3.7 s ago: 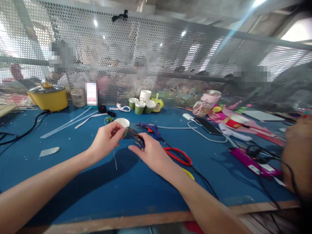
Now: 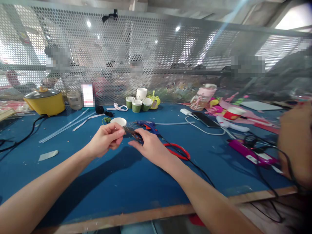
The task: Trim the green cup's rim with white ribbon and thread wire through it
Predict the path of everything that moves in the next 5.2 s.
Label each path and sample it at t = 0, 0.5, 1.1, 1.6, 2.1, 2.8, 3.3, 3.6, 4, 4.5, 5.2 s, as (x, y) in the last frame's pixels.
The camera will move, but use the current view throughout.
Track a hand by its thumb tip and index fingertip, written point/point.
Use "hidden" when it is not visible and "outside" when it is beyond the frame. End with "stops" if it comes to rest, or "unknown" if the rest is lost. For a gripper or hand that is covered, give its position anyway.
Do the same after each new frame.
thin silver wire: (104, 164) (105, 168) hidden hidden hidden hidden (105, 166) (105, 165) (106, 163) (108, 159) (106, 147)
left hand: (125, 131)/(121, 135) (125, 137)/(123, 141) (125, 128)/(122, 133) (126, 133)/(123, 137) (125, 131)/(121, 136) (123, 131)/(121, 134) (125, 137)/(123, 140) (124, 132)/(121, 134) (126, 136)/(120, 138) (124, 132)/(120, 136) (117, 120)/(115, 125)
right hand: (129, 142)/(132, 136) (130, 144)/(131, 137) (129, 141)/(132, 135) (130, 141)/(132, 138) (129, 142)/(131, 138) (127, 142)/(130, 139) (131, 142)/(132, 136) (128, 143)/(130, 139) (129, 142)/(131, 136) (127, 147)/(129, 133) (132, 133)/(135, 129)

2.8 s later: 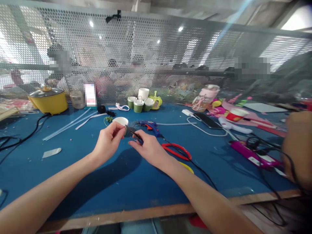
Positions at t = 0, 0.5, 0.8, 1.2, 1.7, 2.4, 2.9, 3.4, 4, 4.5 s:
thin silver wire: hidden (108, 164) (108, 163) (109, 161) (111, 157) (108, 145) (106, 148) (114, 143) stops
dark-handled pliers: (135, 135) hidden (136, 135) (137, 136) (137, 133) (131, 116) (121, 102) (119, 104) stops
left hand: (126, 130)/(124, 133) (128, 135)/(125, 138) (127, 131)/(124, 133) (128, 135)/(123, 137) (126, 131)/(122, 135) (120, 119)/(118, 124) (127, 129)/(122, 135) (130, 134)/(127, 139) stops
right hand: (129, 142)/(132, 139) (133, 141)/(134, 136) (130, 142)/(132, 138) (131, 141)/(133, 135) (129, 145)/(131, 133) (135, 133)/(137, 128) (126, 112)/(126, 111) (125, 114)/(125, 112) (130, 117)/(130, 116) unknown

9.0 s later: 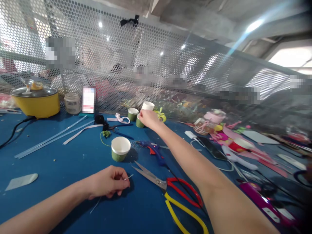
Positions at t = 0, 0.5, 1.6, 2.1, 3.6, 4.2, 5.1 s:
thin silver wire: (110, 189) (108, 188) (116, 196) (132, 194) (132, 185) (139, 169) (140, 178)
green paper cup with a stick inside: (140, 122) hidden (143, 131) stops
left hand: (134, 183)/(127, 186) (132, 178)/(126, 185) (123, 185)/(133, 195) (131, 201)/(131, 212) (131, 207)/(129, 205) (130, 195)/(124, 202) (130, 215)/(127, 216)
right hand: (139, 116)/(140, 116) (128, 116)/(129, 113) (140, 171)/(139, 172) (139, 174)/(139, 177) (138, 165)/(140, 167) (125, 184)/(127, 184) (127, 195)/(130, 193)

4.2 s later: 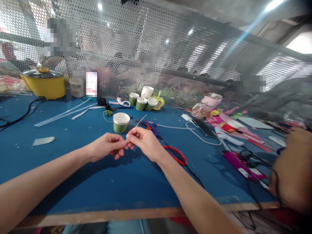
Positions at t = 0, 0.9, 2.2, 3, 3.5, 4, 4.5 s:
thin silver wire: (136, 126) (137, 128) (133, 136) (132, 139) (132, 139) (134, 130) (137, 128)
left hand: (130, 141)/(125, 149) (129, 149)/(127, 153) (132, 150)/(127, 155) (132, 151)/(128, 156) (131, 150)/(128, 156) (130, 146)/(125, 152) (129, 143)/(125, 147)
right hand: (126, 136)/(127, 137) (127, 137)/(130, 139) (131, 129)/(131, 131) (135, 125)/(134, 127) (136, 123)/(134, 126) (125, 135)/(128, 136) (126, 132)/(128, 135)

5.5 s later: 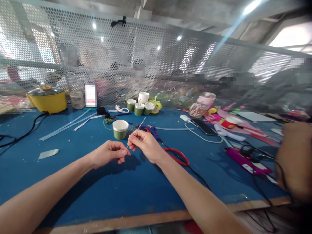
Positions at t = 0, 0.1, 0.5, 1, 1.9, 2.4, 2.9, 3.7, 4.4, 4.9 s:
thin silver wire: (136, 133) (136, 133) (132, 139) (137, 136) (135, 141) (137, 143) (139, 139) (130, 132) (127, 127) (106, 116)
wide green paper cup: (120, 129) (120, 129) (120, 129) (121, 128) (99, 126) (99, 122) stops
green artificial plant sprig: (108, 122) (108, 122) (108, 122) (108, 122) (108, 122) (109, 121) (125, 139) (122, 142) (112, 142) (122, 135)
left hand: (129, 152)/(128, 155) (129, 151)/(128, 156) (130, 152)/(130, 154) (123, 136)/(121, 133) (97, 130)/(99, 128) (117, 126)/(118, 129) (130, 128)/(129, 132) (134, 128)/(131, 133) (131, 118)/(124, 125) (108, 99)/(102, 105)
right hand: (128, 135)/(130, 141) (128, 135)/(130, 140) (129, 134)/(131, 138) (142, 122)/(140, 130) (130, 129)/(130, 131) (131, 131)/(129, 133) (135, 129)/(134, 131) (131, 122)/(131, 125) (108, 154)/(106, 142) (118, 137)/(116, 136)

